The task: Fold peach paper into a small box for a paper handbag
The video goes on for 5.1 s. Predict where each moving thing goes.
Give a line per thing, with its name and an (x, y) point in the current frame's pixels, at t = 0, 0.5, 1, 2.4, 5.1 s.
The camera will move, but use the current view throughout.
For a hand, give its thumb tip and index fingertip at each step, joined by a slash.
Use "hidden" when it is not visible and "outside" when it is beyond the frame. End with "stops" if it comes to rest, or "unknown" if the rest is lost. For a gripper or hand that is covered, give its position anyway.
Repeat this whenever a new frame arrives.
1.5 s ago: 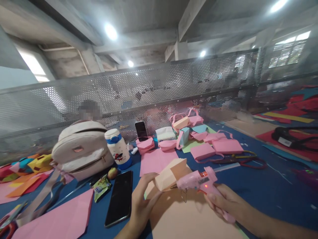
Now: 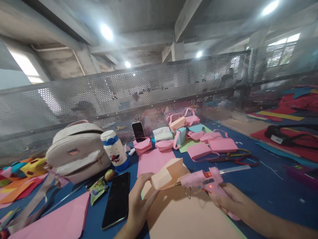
pink hot glue gun: (207, 183) (208, 185) (208, 184) (206, 185) (240, 180)
right hand: (209, 192)/(215, 203) (210, 195)/(209, 200) (210, 196)/(209, 201) (208, 196)/(207, 207) unknown

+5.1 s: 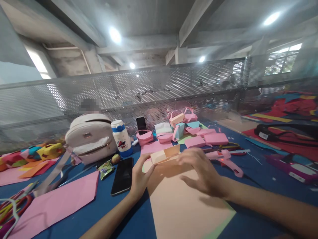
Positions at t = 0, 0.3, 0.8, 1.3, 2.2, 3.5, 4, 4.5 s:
folded peach paper box: (162, 159) (163, 161) (167, 164) (168, 164) (168, 167) stops
left hand: (155, 163)/(153, 156) (156, 166)/(154, 155) (161, 172)/(164, 164) (161, 172)/(166, 165) (164, 176)/(168, 174) (165, 177)/(168, 173) (160, 176)/(163, 174) (160, 176)/(163, 175)

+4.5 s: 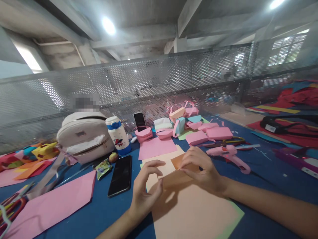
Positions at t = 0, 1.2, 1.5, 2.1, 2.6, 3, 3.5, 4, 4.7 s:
left hand: (159, 177)/(162, 177) (162, 178)/(166, 176) (165, 178)/(168, 178) (165, 179)/(170, 181) (165, 179)/(169, 181) (166, 179)/(168, 178) (165, 176)/(163, 162) (161, 175)/(162, 173) (160, 176)/(161, 177)
right hand: (180, 168)/(183, 170) (180, 169)/(182, 171) (179, 172)/(181, 174) (178, 174)/(180, 175) (178, 174)/(181, 175) (178, 174)/(181, 176) (180, 169)/(182, 173) (180, 165)/(183, 168) (180, 164)/(183, 166)

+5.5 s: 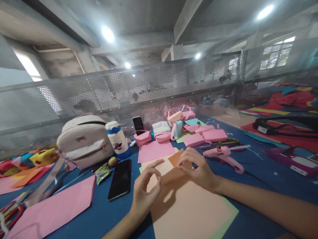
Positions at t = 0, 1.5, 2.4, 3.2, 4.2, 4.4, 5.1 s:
folded peach paper box: (166, 165) (166, 164) (168, 174) (166, 166) stops
left hand: (159, 177)/(160, 179) (162, 175)/(162, 160) (169, 198)/(169, 166) (159, 173)/(162, 160) stops
right hand: (178, 165)/(181, 168) (177, 163)/(178, 165) (181, 169)/(178, 175) (178, 167)/(177, 170) stops

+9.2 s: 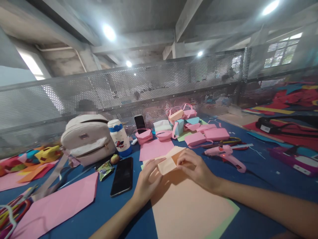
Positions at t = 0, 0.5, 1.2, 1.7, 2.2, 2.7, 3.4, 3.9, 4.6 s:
left hand: (162, 172)/(166, 160) (160, 169)/(163, 159) (157, 165)/(156, 157) (157, 165)/(156, 157) (157, 166)/(156, 156) (157, 166)/(157, 157) (158, 168)/(159, 158) (162, 173)/(164, 160) (164, 171)/(168, 170)
right hand: (178, 164)/(180, 168) (180, 159)/(182, 163) (178, 166)/(180, 169) (177, 164)/(180, 168) (177, 163)/(179, 167) (178, 164)/(181, 168) (172, 160)/(174, 162) (174, 161)/(176, 164) (176, 164)/(178, 169)

